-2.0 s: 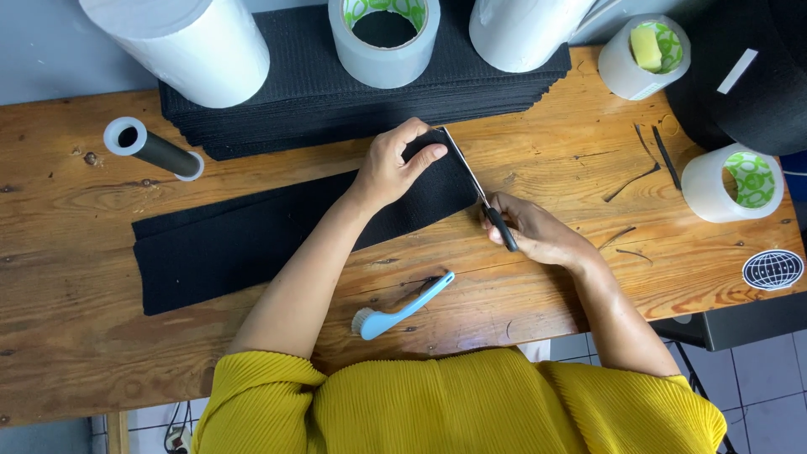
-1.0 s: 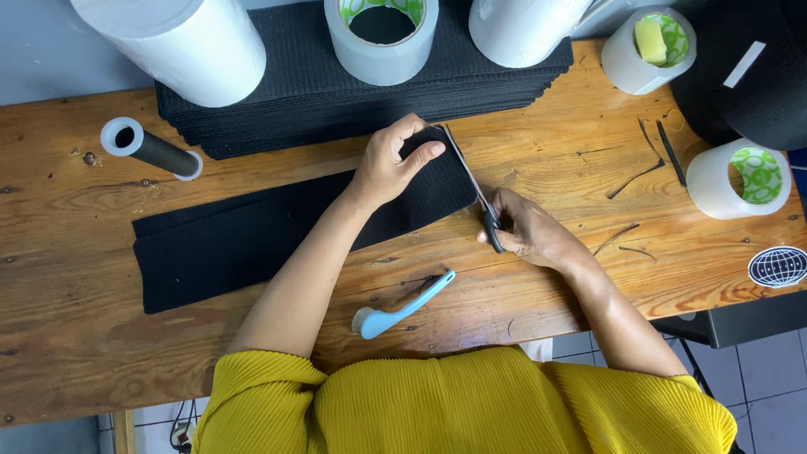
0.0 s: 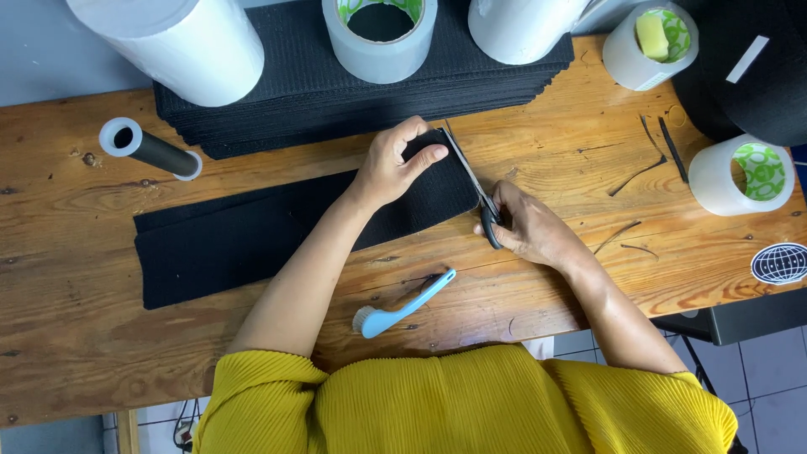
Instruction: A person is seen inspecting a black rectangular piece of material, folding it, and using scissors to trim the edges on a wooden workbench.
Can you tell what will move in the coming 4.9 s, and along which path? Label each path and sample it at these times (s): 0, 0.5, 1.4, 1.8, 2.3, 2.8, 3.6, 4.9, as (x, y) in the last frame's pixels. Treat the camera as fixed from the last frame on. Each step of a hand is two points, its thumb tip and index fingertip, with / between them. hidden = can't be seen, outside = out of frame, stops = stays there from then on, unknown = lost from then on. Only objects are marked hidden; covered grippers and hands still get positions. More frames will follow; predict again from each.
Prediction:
black-handled scissors: (482, 198) (482, 196) (483, 196) (484, 195) (485, 195) (484, 193) (483, 193) (531, 163)
left hand: (442, 147)/(432, 148) (451, 152)/(438, 155) (453, 157)/(441, 159) (462, 162)/(445, 163) (466, 163)/(445, 166) (468, 165)/(446, 168) (464, 168)/(446, 169) (466, 176)/(445, 178)
right hand: (473, 231)/(495, 215) (473, 232)/(496, 210) (476, 226)/(493, 209) (477, 228)/(495, 206) (490, 225)/(496, 209) (482, 225)/(496, 204) (482, 223)/(495, 203) (514, 201)/(527, 190)

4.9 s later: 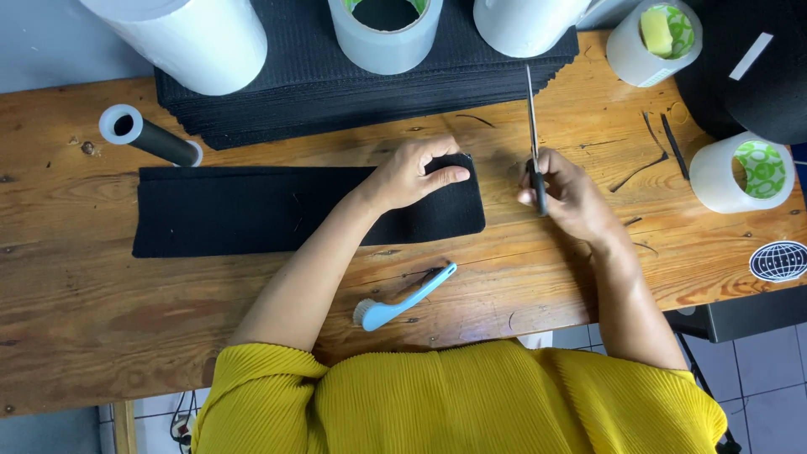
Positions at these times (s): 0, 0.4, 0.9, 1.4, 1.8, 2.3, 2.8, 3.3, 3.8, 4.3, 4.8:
long black layered fabric strip: (304, 208) (302, 207) (303, 201) (303, 203) (304, 203) (304, 203) (304, 202) (303, 198) (301, 195) stops
black-handled scissors: (535, 158) (505, 164) (491, 169) (487, 168) (485, 168) (483, 166) (482, 166) (483, 167) (483, 168) (484, 168) (492, 169)
left hand: (470, 169)/(449, 170) (467, 165)/(455, 162) (466, 161)/(454, 157) (461, 163)/(457, 156) (459, 166)/(460, 155) (459, 163)/(462, 155) (460, 165)/(461, 156) (461, 166)/(460, 158) (460, 171)/(451, 162) (462, 177)/(452, 165) (465, 177)/(444, 172)
right hand: (516, 195)/(530, 184) (513, 203)/(524, 179) (504, 212)/(509, 180) (499, 211)/(500, 176) (501, 213)/(496, 176) (489, 214)/(498, 176) (491, 213)/(497, 174) (498, 209)/(500, 175) (497, 207)/(505, 173) (502, 205)/(510, 170) (508, 195)/(515, 170)

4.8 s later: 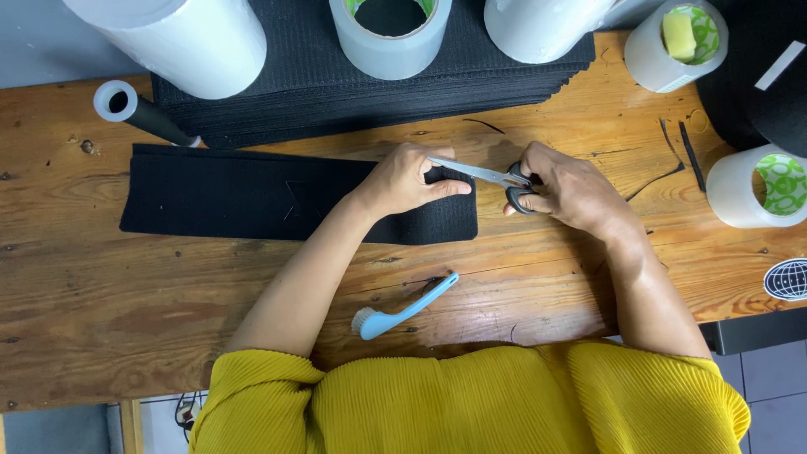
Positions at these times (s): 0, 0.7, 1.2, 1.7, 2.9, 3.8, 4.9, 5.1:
long black layered fabric strip: (300, 198) (297, 202) (296, 208) (297, 212) (300, 211) (301, 209) (278, 245) (278, 242)
black-handled scissors: (499, 178) (536, 154) (525, 170) stops
left hand: (470, 189)/(449, 182) (462, 178)/(433, 172) (461, 162)/(442, 163) (459, 163)/(447, 159) (452, 167)/(452, 151) (453, 165)/(453, 147) (431, 169)/(410, 170) (424, 169)/(417, 165)
right hand: (515, 205)/(523, 179) (558, 185)/(573, 158) (531, 170)/(535, 146) (464, 200)/(465, 223) (493, 165)/(478, 198) (467, 199)/(463, 220) (499, 178)/(493, 160) (541, 195)/(540, 160)

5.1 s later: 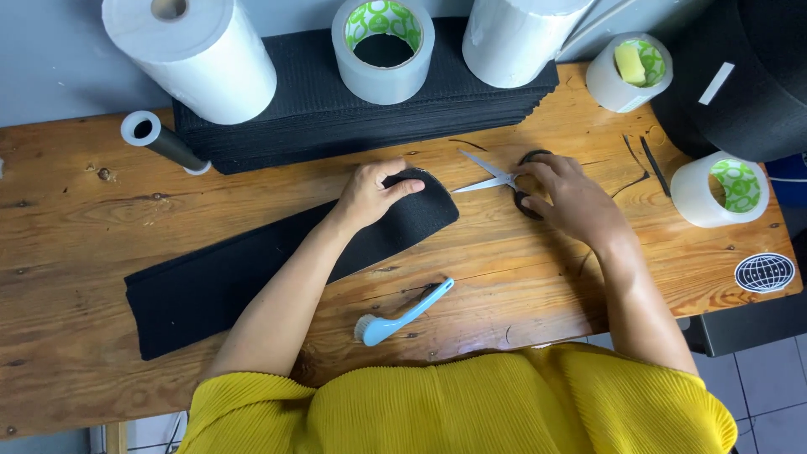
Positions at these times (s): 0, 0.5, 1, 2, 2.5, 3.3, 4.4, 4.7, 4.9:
black-handled scissors: (508, 179) (517, 174) (497, 194) (461, 215) (460, 213) (459, 215) (464, 208) (486, 202) (473, 216)
left hand: (418, 183)/(411, 180) (417, 183)/(415, 176) (413, 182)/(413, 170) (409, 182)/(411, 175) (411, 182)/(412, 178) (413, 182)/(411, 181) (412, 180)/(411, 175) (412, 177)/(408, 174) (400, 169)/(395, 167)
right hand: (524, 202)/(521, 172) (538, 206)/(550, 178) (510, 215)/(495, 206) (465, 245)/(478, 227) (464, 241)/(477, 225) (461, 244)/(478, 226) (475, 237)/(481, 219) (482, 230)/(495, 217) (467, 245)/(480, 226)

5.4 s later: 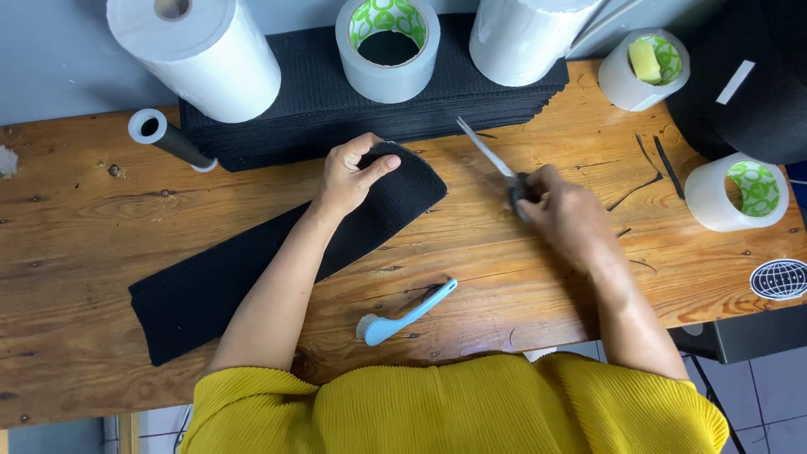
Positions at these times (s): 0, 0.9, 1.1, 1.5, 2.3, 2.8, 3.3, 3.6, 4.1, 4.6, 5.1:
long black layered fabric strip: (282, 248) (291, 249) (300, 259) (291, 271) stops
black-handled scissors: (509, 175) (527, 185) stops
left hand: (397, 157)/(394, 154) (435, 184)/(430, 178) (432, 189)/(428, 175) (407, 195)/(407, 182) (400, 203)/(399, 192) (401, 207)/(401, 189) (398, 200)/(398, 183) (397, 198)/(398, 176) (398, 194)/(396, 176) (398, 194)/(394, 179) (400, 182)/(402, 171)
right hand: (518, 209)/(528, 189) (429, 223)/(436, 223) (428, 211)/(436, 222) (423, 218)/(431, 227) (425, 231)/(437, 211) (430, 234)/(439, 216) (431, 224)/(439, 209) (438, 214)/(442, 205) stops

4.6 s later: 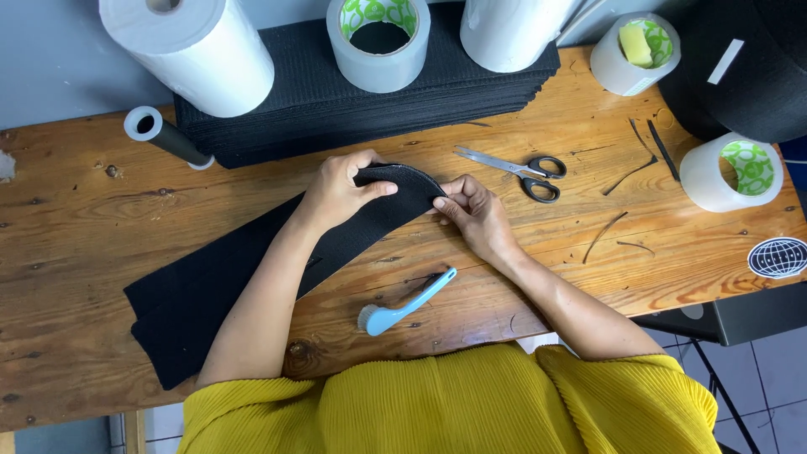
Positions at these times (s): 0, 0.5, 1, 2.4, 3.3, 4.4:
long black layered fabric strip: (288, 259) (288, 259) (288, 257) (420, 158) stops
left hand: (393, 185)/(389, 170) (395, 172)/(396, 162) (393, 173)/(391, 165) (264, 195)/(244, 204) (270, 196)/(251, 210) (262, 187)/(242, 163)
right hand: (432, 203)/(435, 197) (433, 202)/(436, 197) (431, 203)/(435, 197) (569, 123)/(566, 117) (572, 118)/(577, 136) (571, 118)/(576, 128)

